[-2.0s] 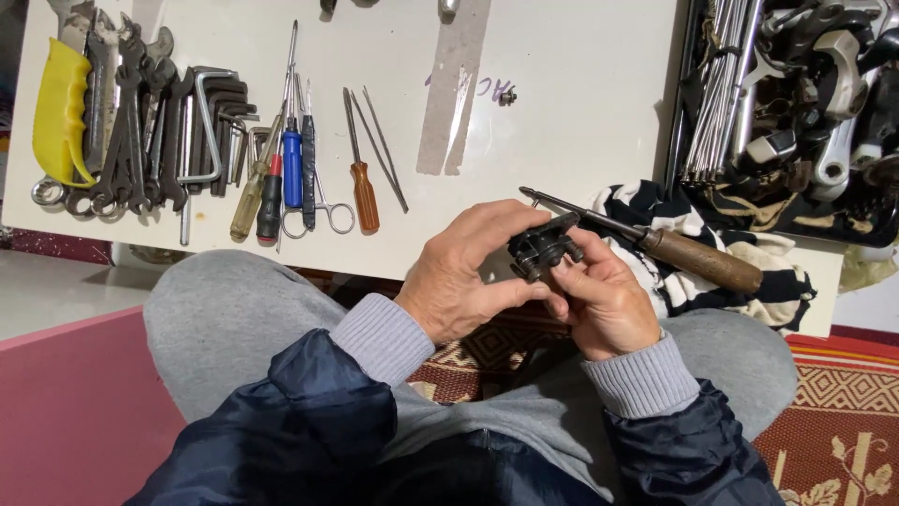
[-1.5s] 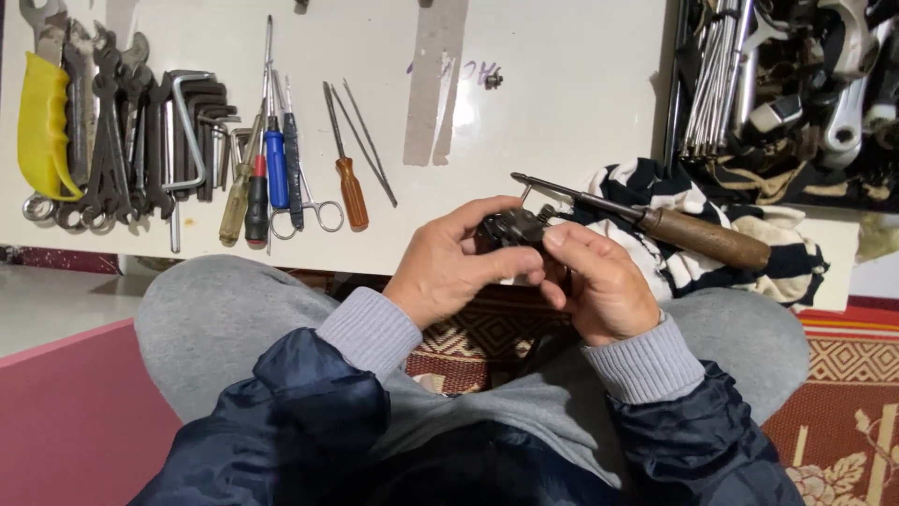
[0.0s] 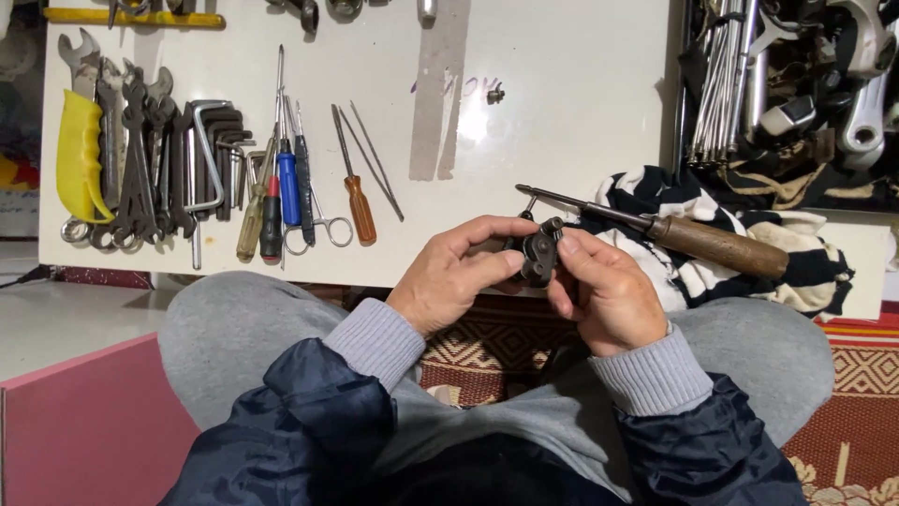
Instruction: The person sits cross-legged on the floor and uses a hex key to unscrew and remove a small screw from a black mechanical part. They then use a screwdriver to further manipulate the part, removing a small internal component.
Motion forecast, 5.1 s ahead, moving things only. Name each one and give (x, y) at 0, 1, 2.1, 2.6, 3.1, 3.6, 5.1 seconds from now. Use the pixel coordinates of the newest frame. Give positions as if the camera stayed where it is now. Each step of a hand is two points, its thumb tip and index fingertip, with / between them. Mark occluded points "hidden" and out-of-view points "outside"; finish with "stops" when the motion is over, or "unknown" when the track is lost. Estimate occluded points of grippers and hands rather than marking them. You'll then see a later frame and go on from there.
black mechanical part (brake caliper): (538, 253) (522, 239) (511, 232) stops
dark L-shaped hex key: hidden hidden (558, 232) (552, 228) (537, 221) (554, 232) hidden
left hand: (516, 258)/(526, 227) (526, 267)/(508, 206) (536, 257)/(509, 190) (528, 249)/(508, 199) (516, 235)/(513, 201) (513, 236)/(519, 204) (510, 241)/(514, 210)
right hand: (569, 237)/(542, 231) (559, 234)/(541, 217) (586, 240)/(577, 230) (544, 237)/(546, 220) (532, 227)/(533, 215) (546, 217)/(539, 210) (540, 242)/(543, 236)

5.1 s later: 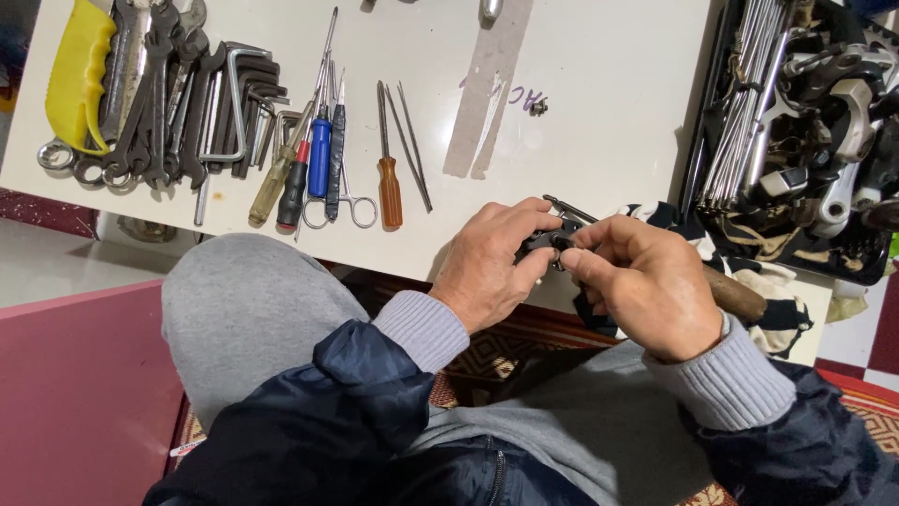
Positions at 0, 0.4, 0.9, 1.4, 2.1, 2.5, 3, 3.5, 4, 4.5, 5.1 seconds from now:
black mechanical part (brake caliper): (548, 243) (547, 241) (555, 235) hidden hidden (560, 246) (546, 250) (543, 259) (548, 259) (550, 261) (554, 266)
dark L-shaped hex key: hidden hidden (548, 174) (466, 163) (500, 173) (520, 179) stops
orange-handled screwdriver: (386, 159) (386, 159) (386, 159) (386, 159) (390, 137) (660, 262) (630, 331) (633, 330) (634, 321) (631, 322) (619, 322)
left hand: (544, 255)/(552, 225) (544, 251)/(552, 222) (557, 259)/(553, 211) (560, 261)/(532, 262) (516, 256)/(526, 244) (549, 270)/(553, 217) (557, 278)/(546, 244) (558, 285)/(538, 251) (562, 284)/(540, 251) (567, 287)/(549, 252) (565, 292)/(558, 251)
right hand: (572, 261)/(574, 255) (575, 258)/(571, 249) (561, 173)/(562, 165) (465, 167)/(473, 153) (385, 181)/(392, 120) (678, 309)/(650, 260) (636, 356)/(632, 322) (637, 351)/(630, 314) (634, 336)/(629, 309) (629, 332)/(625, 312) (623, 338)/(622, 316)

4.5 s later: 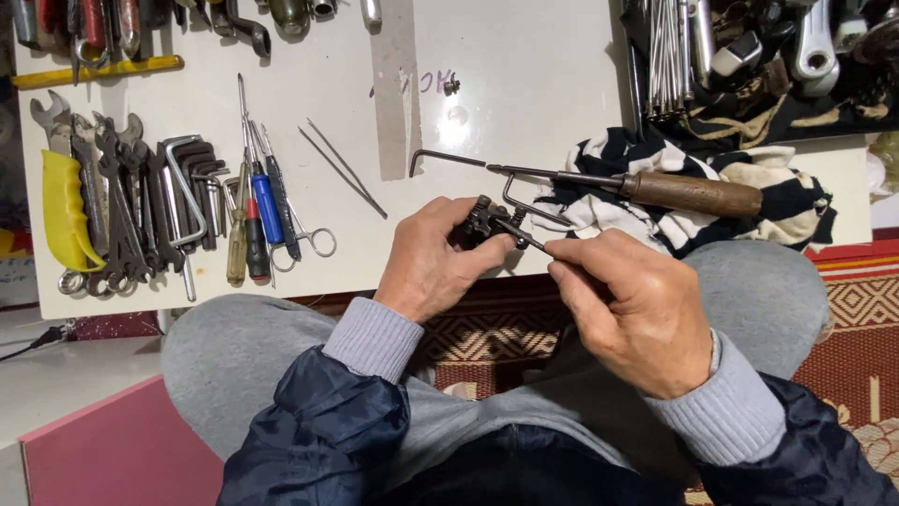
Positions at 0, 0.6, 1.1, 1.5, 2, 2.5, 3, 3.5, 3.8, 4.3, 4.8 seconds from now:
black mechanical part (brake caliper): (486, 225) (490, 229) (506, 243) (506, 248) (515, 256) (509, 249) (484, 230) (514, 234) (529, 240) (545, 268) (511, 234)
orange-handled screwdriver: (558, 259) (546, 263) (565, 285) (562, 296) (568, 289) (567, 285) (577, 272) (579, 252) (590, 245) (569, 229) (567, 209)
left hand: (507, 244)/(488, 217) (506, 250)/(491, 213) (509, 262)/(497, 215) (505, 263)/(498, 220) (493, 275)/(509, 233) (500, 273)/(500, 225) (518, 252)/(477, 210) (532, 257)/(502, 213) (545, 281)/(521, 212) (528, 246)/(518, 205) (486, 208)/(510, 204)
right hand: (562, 269)/(551, 250) (560, 277)/(548, 255) (576, 312)/(572, 284) (563, 319)/(561, 294) (573, 300)/(573, 288) (571, 300)/(570, 284) (575, 280)/(573, 267) (555, 244)/(544, 228) (573, 228)/(553, 216) (542, 219)/(526, 227) (544, 200)/(539, 209)

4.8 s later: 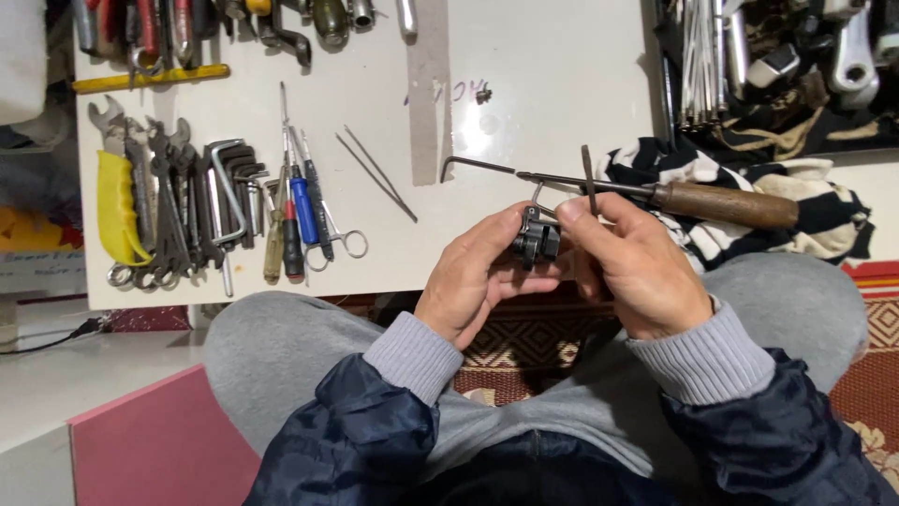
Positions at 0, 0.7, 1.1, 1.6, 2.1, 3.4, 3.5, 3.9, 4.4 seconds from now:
black mechanical part (brake caliper): (535, 239) (493, 217) (494, 219) (492, 221) (501, 227) (505, 231) (509, 236) (528, 252) (559, 247)
orange-handled screwdriver: (593, 215) (543, 300) (540, 296) (543, 283) (540, 268) (591, 283) (601, 284) (579, 264) (616, 258)
left hand: (511, 212)/(534, 208) (462, 191)/(501, 200) (457, 190)/(508, 203) (462, 191)/(495, 198) (482, 200)/(507, 209) (548, 253)/(504, 203) (558, 268)/(510, 201) (568, 284)/(532, 220) (555, 286)/(548, 217)
right hand: (570, 205)/(564, 214) (542, 320)/(529, 281) (536, 308)/(521, 271) (540, 296)/(531, 251) (554, 289)/(534, 246) (579, 304)/(574, 270) (580, 296)/(580, 260) (551, 303)/(557, 233) (583, 267)/(580, 243)

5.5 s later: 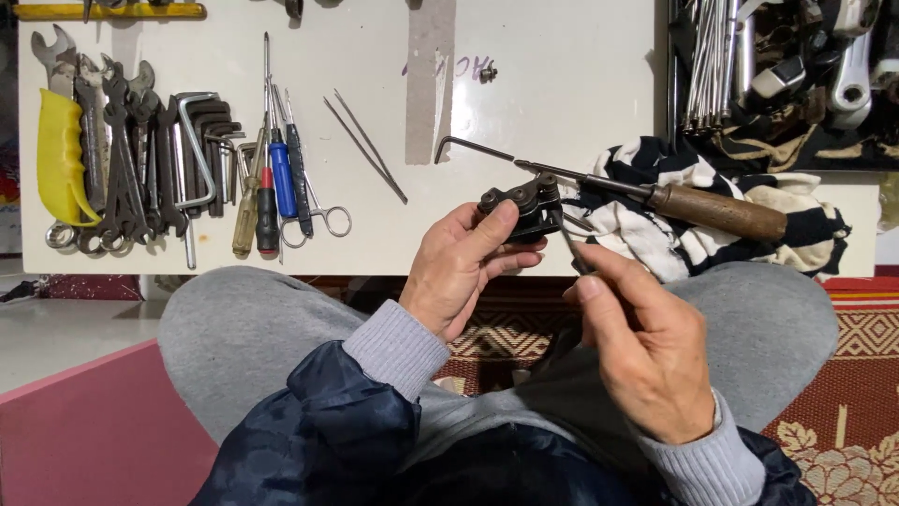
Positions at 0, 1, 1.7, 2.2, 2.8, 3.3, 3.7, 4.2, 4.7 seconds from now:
black mechanical part (brake caliper): (524, 209) (525, 211) (524, 216) (526, 223) (524, 223) (517, 228) (520, 233) (528, 244) (531, 253)
orange-handled screwdriver: (582, 273) (574, 274) (568, 274) (576, 279) (587, 288) stops
left hand: (505, 211)/(519, 219) (530, 246)/(507, 197) (536, 251)/(520, 192) (537, 257)/(524, 198) (535, 255)/(524, 207) (541, 269)/(523, 208) (550, 277)/(528, 212) (557, 286)/(537, 225) (558, 295)/(539, 241)
right hand: (586, 290)/(578, 249) (580, 285)/(568, 241) (570, 292)/(563, 249) (589, 289)/(569, 253) (604, 284)/(574, 258) (600, 306)/(577, 271) (598, 308)/(575, 276) (602, 316)/(587, 286) (609, 318)/(585, 286)

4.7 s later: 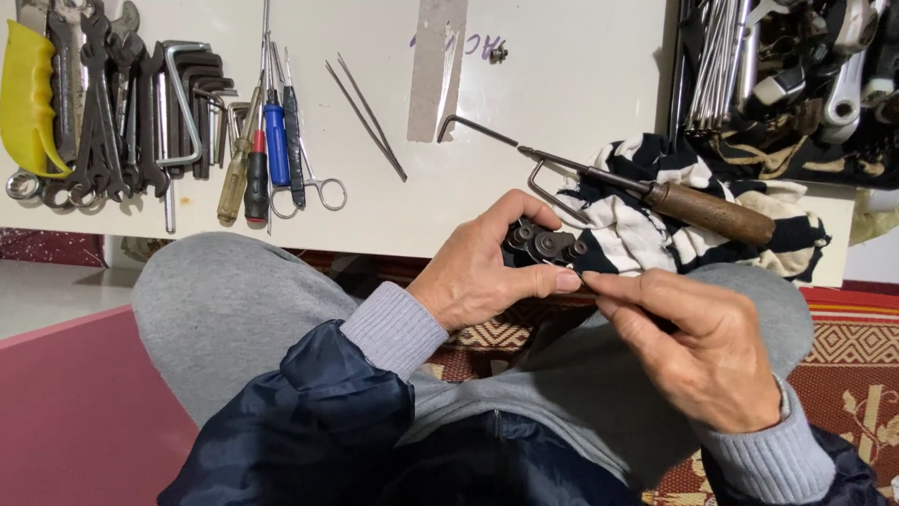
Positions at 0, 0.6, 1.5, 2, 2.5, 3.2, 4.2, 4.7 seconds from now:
orange-handled screwdriver: (590, 287) (592, 291) (585, 294) (594, 294) (596, 295) (590, 288) (616, 297) (604, 290)
left hand: (568, 289)/(550, 233) (572, 290)/(556, 234) (568, 286)/(550, 237) (575, 308)/(557, 238) (574, 297)/(558, 243) (577, 295)/(557, 238) (551, 273)/(555, 193) (549, 270)/(563, 197)
right hand: (615, 315)/(594, 281) (610, 314)/(591, 281) (594, 316)/(576, 289) (621, 326)/(604, 292) (616, 326)/(600, 290) (609, 325)/(593, 291) (629, 324)/(617, 292) (614, 315)/(611, 285)

